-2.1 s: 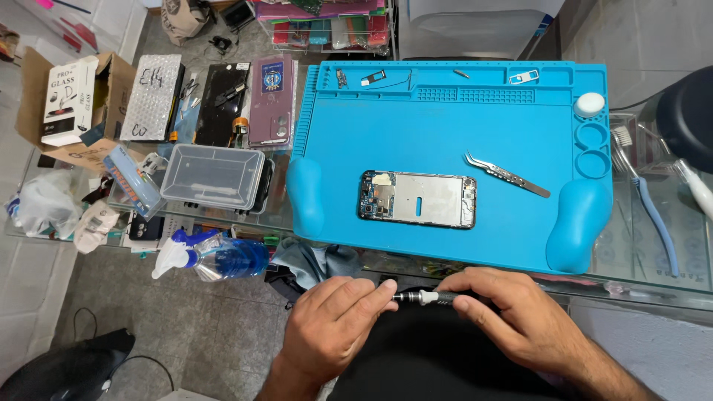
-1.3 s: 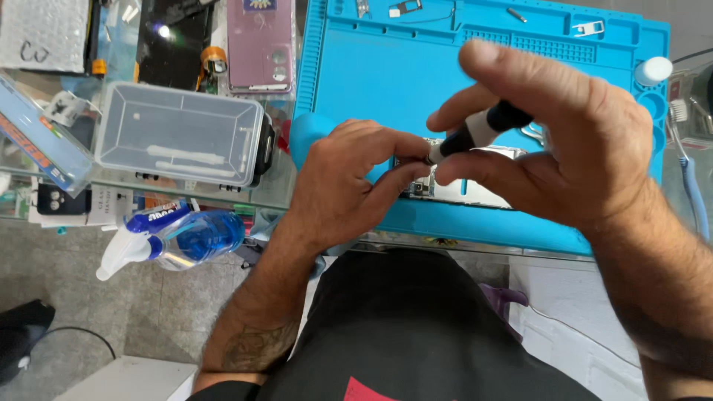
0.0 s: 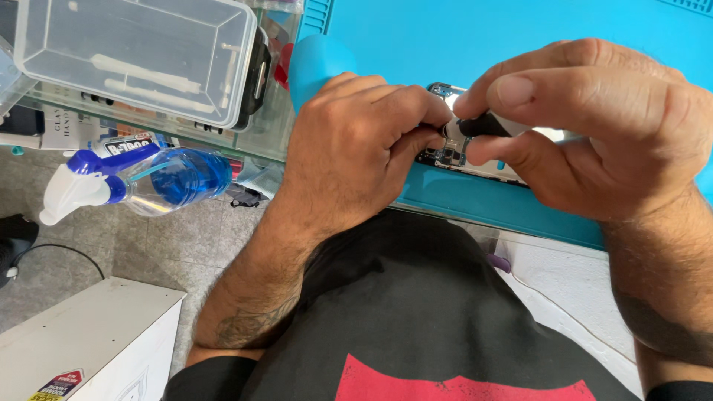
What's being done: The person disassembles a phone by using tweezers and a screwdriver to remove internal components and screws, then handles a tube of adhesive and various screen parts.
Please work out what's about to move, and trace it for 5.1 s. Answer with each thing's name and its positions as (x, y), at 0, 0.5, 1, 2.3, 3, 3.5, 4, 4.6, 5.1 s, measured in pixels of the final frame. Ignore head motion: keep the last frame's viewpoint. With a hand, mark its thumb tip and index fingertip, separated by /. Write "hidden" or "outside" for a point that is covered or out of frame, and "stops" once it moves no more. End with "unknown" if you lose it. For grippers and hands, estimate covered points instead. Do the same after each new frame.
black and white precision screwdriver: (488, 127) (487, 124) (504, 101) (500, 109) (490, 106) (445, 93) (447, 105) (451, 98) outside
curved metal tweezers: (618, 114) (618, 114) (618, 114) (618, 114) (618, 114) (618, 114) (502, 5) outside outside
opened phone frame: (499, 154) (499, 154) (499, 154) (499, 154) (499, 154) (499, 154) (499, 154) (500, 137) (653, 123)
left hand: (443, 130)/(438, 127) (441, 131)/(437, 124) (442, 132)/(453, 117) (476, 134)/(493, 77) (472, 131)/(486, 98) (459, 136)/(443, 122) (471, 141)/(460, 121) (466, 136)/(462, 118) (676, 64)/(676, 27)
right hand: (472, 154)/(506, 103) (471, 156)/(509, 102) (457, 151)/(517, 60) (467, 151)/(521, 61) (469, 134)/(524, 49) (707, 95)/(712, 62) (503, 33)/(510, 18) (533, 202)/(570, 113) (600, 189)/(707, 163)

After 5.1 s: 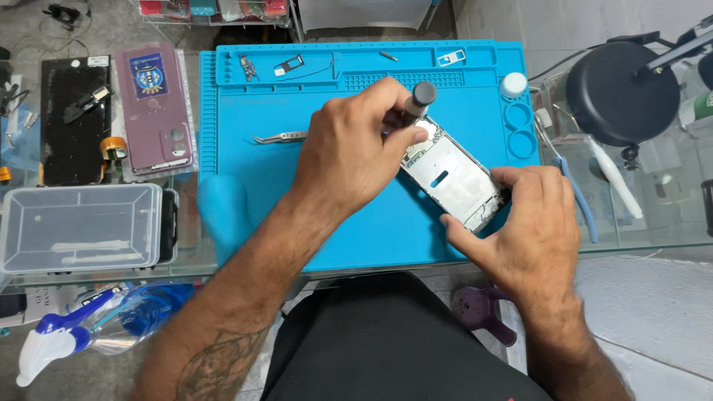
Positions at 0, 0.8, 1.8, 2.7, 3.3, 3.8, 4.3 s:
black and white precision screwdriver: (416, 105) (427, 63) (436, 65) (442, 65) (430, 65) (426, 69) (405, 77)
opened phone frame: (446, 175) (419, 175) stops
left hand: (428, 143)/(408, 128) (436, 109)/(414, 96) (431, 116)/(430, 91) (425, 108)/(430, 100) (425, 109)/(414, 95) (313, 176)/(297, 147) (375, 105)/(379, 89)
right hand: (452, 224)/(503, 186) (447, 191)/(479, 175) (412, 78)/(433, 40) (422, 81)/(423, 22) (422, 76)/(429, 26) (419, 76)/(432, 30) (403, 106)/(395, 75)

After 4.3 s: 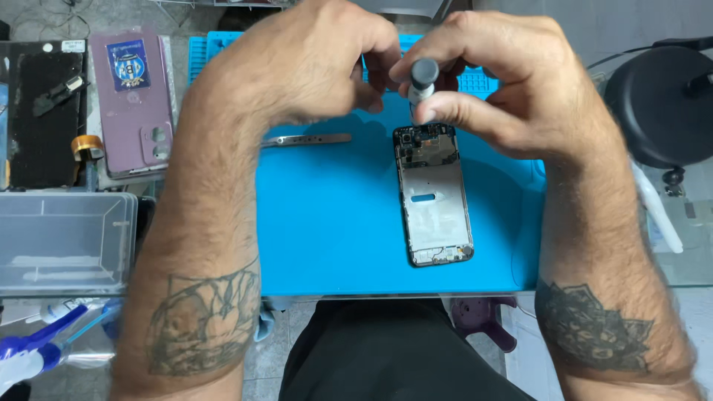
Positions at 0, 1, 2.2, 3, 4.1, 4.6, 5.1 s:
black and white precision screwdriver: (422, 87) (466, 70) (455, 64) (428, 26) hidden hidden (426, 1)
left hand: (383, 112)/(389, 92) (455, 132)/(425, 108) (442, 122)/(450, 99) (440, 62)/(434, 31) unknown
right hand: (418, 122)/(410, 83) (475, 77)/(447, 47) (474, 32)/(453, 41) (429, 107)/(420, 61) (403, 72)/(407, 65) (397, 73)/(402, 70) (464, 12)/(487, 18)

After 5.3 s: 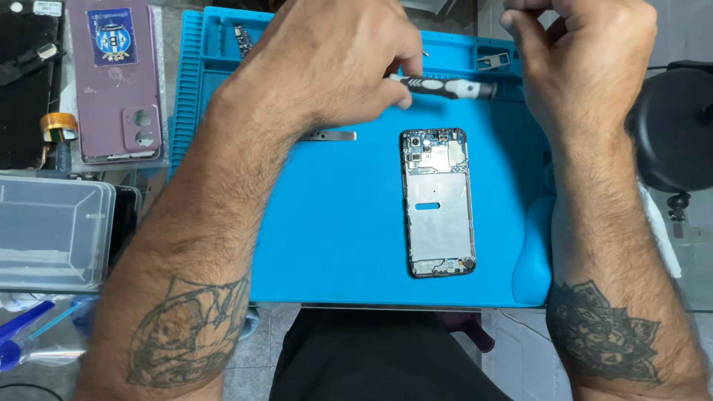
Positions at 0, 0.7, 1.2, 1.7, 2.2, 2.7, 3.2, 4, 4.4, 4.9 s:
black and white precision screwdriver: (435, 87) (394, 96) (430, 93) stops
curved metal tweezers: (319, 136) (319, 136) (333, 145) (544, 168) (511, 191) (499, 198) (501, 200) (497, 198) (499, 197) (504, 198)
left hand: (414, 97)/(407, 76) (384, 121)/(372, 100) (396, 34)/(376, 35) (392, 127)/(400, 129) (405, 157)/(397, 143) (415, 166)/(399, 142) (416, 140)/(389, 149) (412, 138)/(390, 149) (417, 163)/(393, 139) (434, 194)/(423, 138)
right hand: (511, 18)/(521, 22) (386, 161)/(378, 147) (368, 144)/(378, 152) (559, 181)/(542, 168) (526, 201)/(520, 194) (504, 209)/(511, 207) (505, 210)/(513, 210) (503, 209)/(512, 207) (504, 210)/(513, 203) (507, 210)/(517, 200)

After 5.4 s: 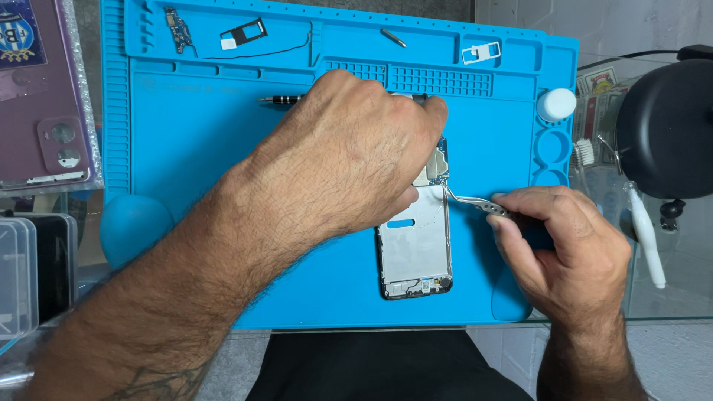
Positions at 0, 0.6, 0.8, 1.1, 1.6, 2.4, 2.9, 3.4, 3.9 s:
curved metal tweezers: (491, 206) (491, 209) (491, 207) (493, 209) (500, 204) (512, 186) (506, 179) (488, 188) (466, 181)
phone motherboard: (431, 165) (423, 161) (423, 161) (428, 161) (366, 101) (428, 134) (394, 86) (425, 136) (538, 270)
left hand: (411, 185)/(408, 143) (405, 198)/(398, 137) (397, 183)/(392, 135) (384, 161)/(391, 145) (342, 124)/(323, 66) (394, 160)/(416, 96) (366, 125)/(387, 39) (396, 165)/(415, 101) (486, 277)/(495, 254)
right hand: (494, 219)/(504, 210) (497, 219)/(505, 214) (493, 220)/(501, 214) (494, 221)/(502, 215) (499, 218)/(507, 208) (505, 202)/(512, 189) (492, 193)/(504, 179) (481, 208)/(508, 173) (509, 281)/(550, 205)

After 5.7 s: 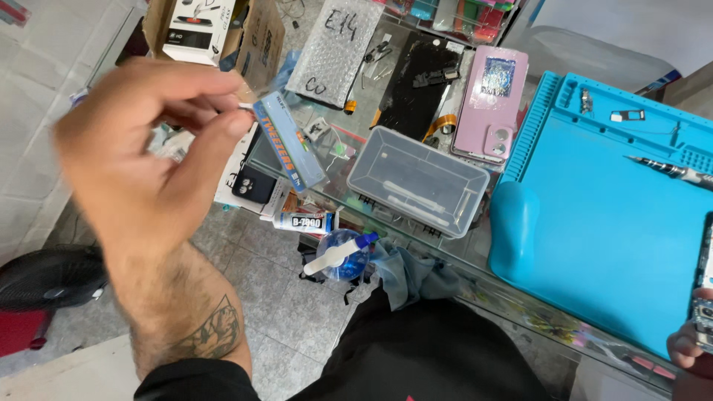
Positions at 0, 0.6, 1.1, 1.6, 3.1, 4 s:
phone motherboard: (703, 323) (625, 269) (624, 266) (622, 264) outside (707, 266)
bubble wrap pouch marked E14: (333, 50) (333, 50) (333, 50) (344, 28) (665, 281) (646, 267)
right hand: outside/(686, 282) (630, 294)/(631, 242) (626, 290)/(625, 241) (627, 289)/(621, 239) outside outside

